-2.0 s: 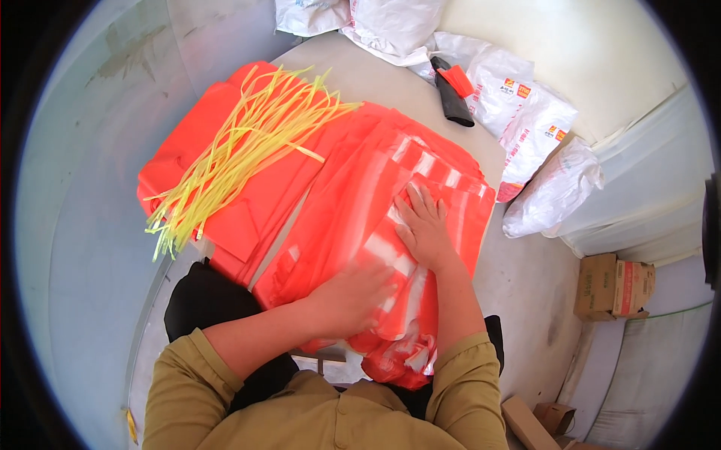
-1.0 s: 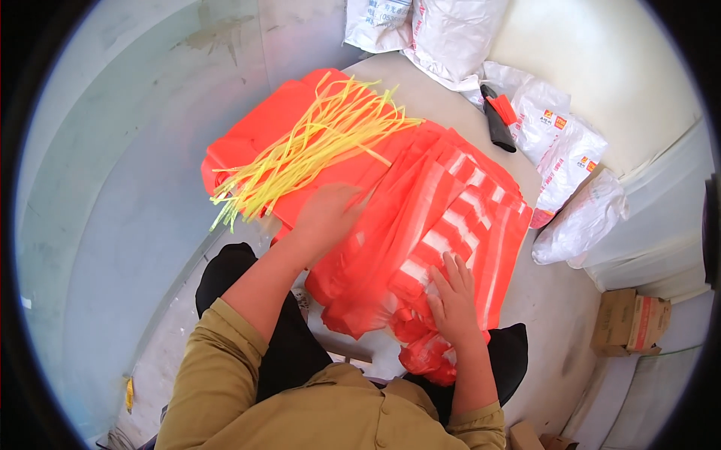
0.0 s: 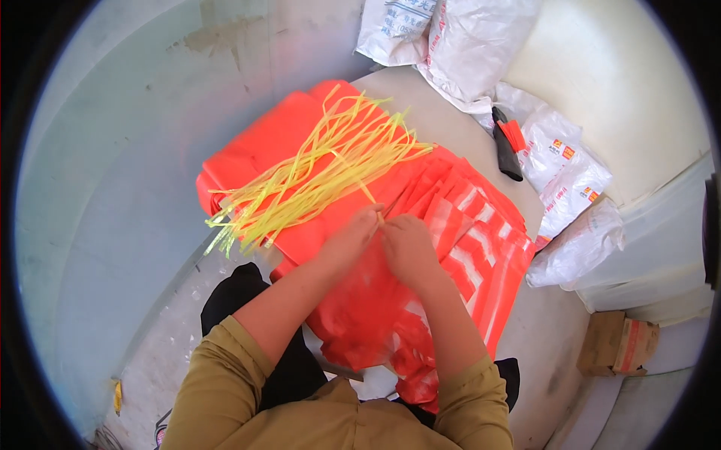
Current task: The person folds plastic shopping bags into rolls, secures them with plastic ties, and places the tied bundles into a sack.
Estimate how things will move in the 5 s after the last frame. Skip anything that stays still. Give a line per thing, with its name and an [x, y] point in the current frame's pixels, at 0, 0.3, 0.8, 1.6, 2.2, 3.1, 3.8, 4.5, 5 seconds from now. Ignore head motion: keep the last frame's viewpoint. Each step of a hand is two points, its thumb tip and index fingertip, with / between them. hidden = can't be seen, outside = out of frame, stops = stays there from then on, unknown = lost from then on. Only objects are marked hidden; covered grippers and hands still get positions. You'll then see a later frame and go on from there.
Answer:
folded red-and-white striped bag bundle: [456, 259] [456, 259] [456, 259] [456, 259] [456, 280] [453, 277] [440, 291] [429, 283] [429, 283]
yellow plastic tie: [370, 197] [372, 243] [372, 315] [394, 285] [401, 282] [420, 263] [469, 331] [479, 302] [465, 292]
left hand: [374, 218]/[380, 213] [348, 192]/[360, 192] [366, 211]/[370, 209] [387, 266]/[386, 256] [398, 257]/[393, 259] [434, 293]/[443, 280] [404, 291]/[409, 283] [407, 261]/[402, 260] [389, 246]/[385, 242]
right hand: [385, 239]/[383, 231] [406, 319]/[403, 306] [424, 407]/[414, 403] [431, 332]/[415, 315] [438, 331]/[429, 307] [447, 328]/[466, 305] [470, 319]/[461, 313] [465, 298]/[457, 299] [457, 287]/[454, 288]

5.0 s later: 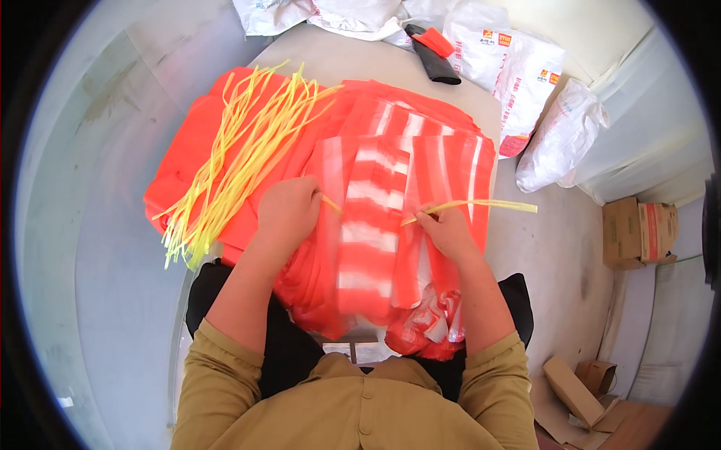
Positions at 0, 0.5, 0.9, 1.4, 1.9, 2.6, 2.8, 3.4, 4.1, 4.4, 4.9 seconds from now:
yellow plastic tie: [419, 216] [421, 212] [418, 206] [375, 196] [371, 214] [373, 218] [377, 221] [370, 214] [364, 214] [368, 210] [377, 216]
left hand: [316, 196]/[313, 194] [335, 192]/[339, 187] [335, 192]/[339, 182] [360, 223]/[364, 211] [358, 221]/[366, 209] [365, 221]/[364, 215] [365, 221]/[364, 217] [346, 206]/[341, 209] [346, 208]/[339, 207] [368, 240]/[368, 237] [358, 223]/[362, 212]
right hand: [417, 214]/[417, 216] [430, 207]/[426, 209] [426, 200]/[418, 197] [385, 216]/[382, 205] [372, 221]/[370, 216] [384, 221]/[381, 217] [387, 228]/[380, 224] [389, 223]/[389, 214] [374, 222]/[374, 226] [367, 229]/[367, 221] [372, 222]/[368, 219]

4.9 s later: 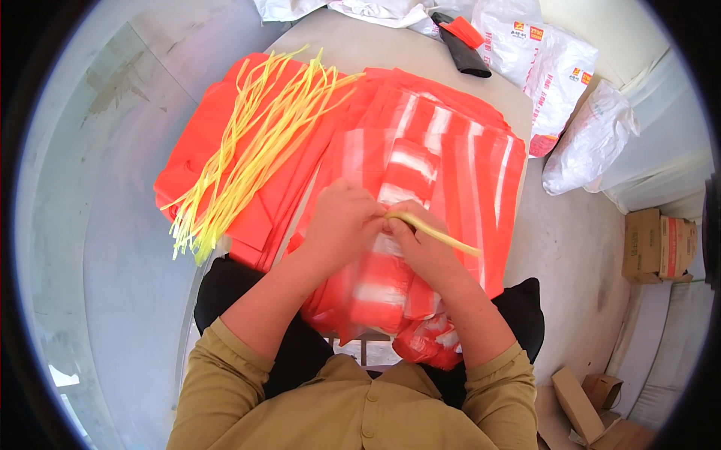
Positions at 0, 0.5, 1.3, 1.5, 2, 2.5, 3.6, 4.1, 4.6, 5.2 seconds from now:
folded red-and-white striped bag bundle: [394, 231] [394, 234] [394, 236] [393, 236] [395, 237] [394, 238] [394, 234] [394, 225] [425, 236] [421, 246]
yellow plastic tie: [397, 216] [397, 216] [392, 220] [391, 222] [390, 219] [393, 219] [387, 225] [394, 219] [425, 240] [417, 226]
left hand: [376, 223]/[380, 211] [386, 228]/[380, 223] [384, 219]/[382, 217] [384, 218]/[380, 216] [383, 217]/[381, 217] [383, 217]/[381, 218] [365, 208]/[365, 197] [376, 211]/[394, 203] [400, 271]/[398, 229] [400, 282]/[405, 242]
right hand: [392, 222]/[387, 219] [398, 222]/[394, 206] [394, 224]/[390, 208] [397, 232]/[388, 226] [399, 230]/[391, 219] [397, 226]/[399, 212] [418, 234]/[428, 209] [432, 243]/[438, 195] [450, 218]/[473, 189] [421, 235]/[419, 206]

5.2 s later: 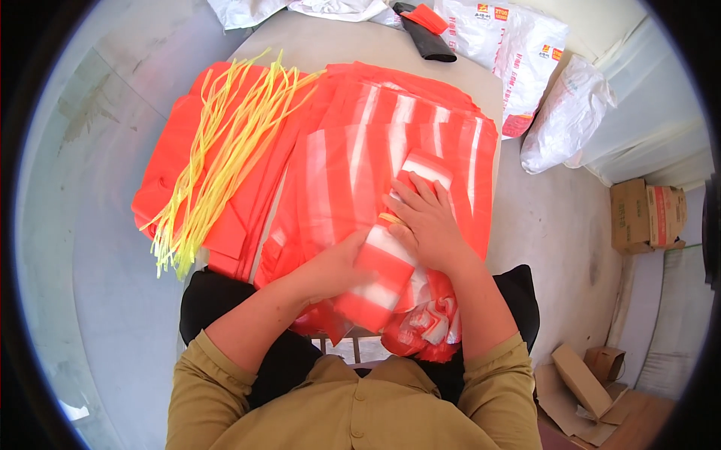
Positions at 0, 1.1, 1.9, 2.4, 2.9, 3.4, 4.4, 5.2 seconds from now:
folded red-and-white striped bag bundle: [397, 238] [405, 253] [562, 332] [465, 332] [474, 335] [471, 337] [503, 330] hidden
yellow plastic tie: [390, 218] [413, 234] [562, 336] [460, 336] [469, 337] [465, 341] hidden hidden
left hand: [378, 277]/[380, 235] [378, 276]/[385, 246] [418, 377]/[429, 362] [408, 357]/[412, 348] [405, 353]/[410, 348] [407, 354]/[411, 347] [344, 260]/[326, 223] [357, 208]/[359, 168]
right hand: [395, 227]/[390, 198] [424, 276]/[433, 238] [545, 362]/[559, 332] [434, 349]/[440, 345] [444, 350]/[459, 345] [433, 344]/[436, 336] [483, 338]/[483, 333] [428, 232]/[434, 200]

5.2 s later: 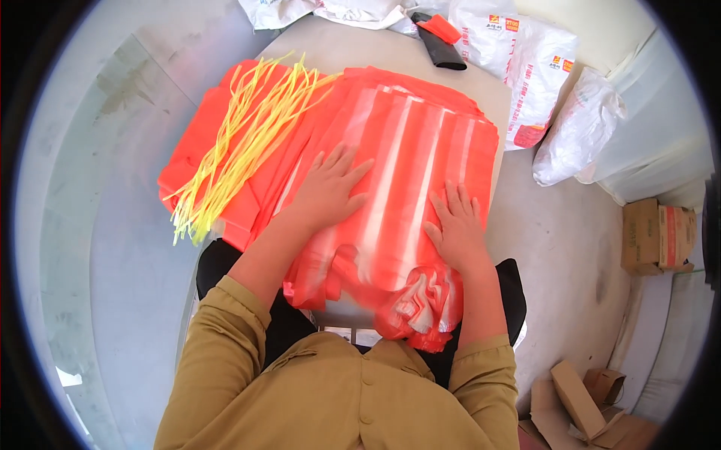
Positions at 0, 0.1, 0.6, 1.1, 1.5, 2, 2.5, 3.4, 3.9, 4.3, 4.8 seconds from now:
left hand: [362, 197]/[367, 161] [363, 199]/[370, 163] [367, 198]/[374, 165] [369, 195]/[375, 163] [375, 234]/[382, 209] [373, 234]/[379, 224] [304, 194]/[311, 185] [322, 239]/[306, 208] [326, 279]/[300, 241] [304, 268]/[287, 236] [376, 232]/[379, 198]
right hand: [428, 225]/[436, 196] [427, 225]/[435, 195] [427, 225]/[437, 192] [423, 252]/[425, 228] [411, 259]/[411, 253] [399, 243]/[397, 226] [411, 222]/[407, 213] [411, 219]/[405, 212] [392, 249]/[390, 235] [400, 267]/[391, 259] [394, 276]/[390, 272]

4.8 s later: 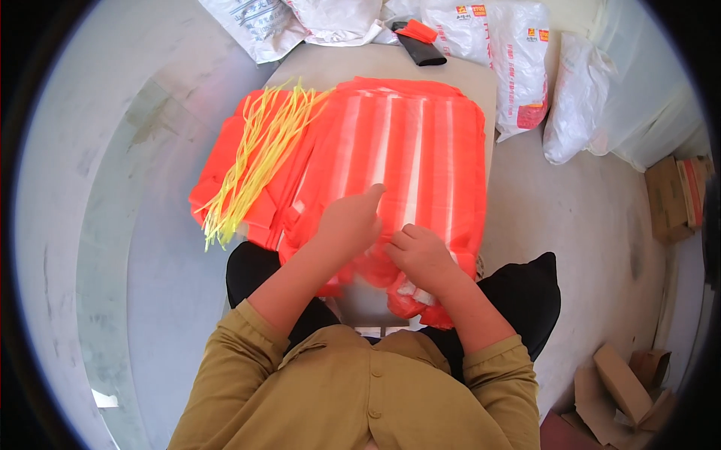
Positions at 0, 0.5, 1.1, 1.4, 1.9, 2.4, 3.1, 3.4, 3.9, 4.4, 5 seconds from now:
left hand: [378, 217]/[377, 187] [374, 228]/[382, 214] [379, 217]/[380, 220] [375, 211]/[377, 217] [377, 221]/[376, 219] [379, 238]/[384, 230] [380, 240]/[387, 230] [381, 245]/[387, 232] [373, 250]/[388, 237] [371, 249]/[386, 238] [388, 227]/[384, 223]
right hand: [400, 256]/[395, 253] [397, 252]/[393, 247] [472, 201]/[476, 188] [462, 214]/[473, 187] [479, 244]/[455, 231] [454, 289]/[431, 268] [454, 251]/[436, 233] [458, 233]/[442, 224] [406, 216]/[404, 208] [400, 216]/[399, 206] [431, 214]/[430, 199]

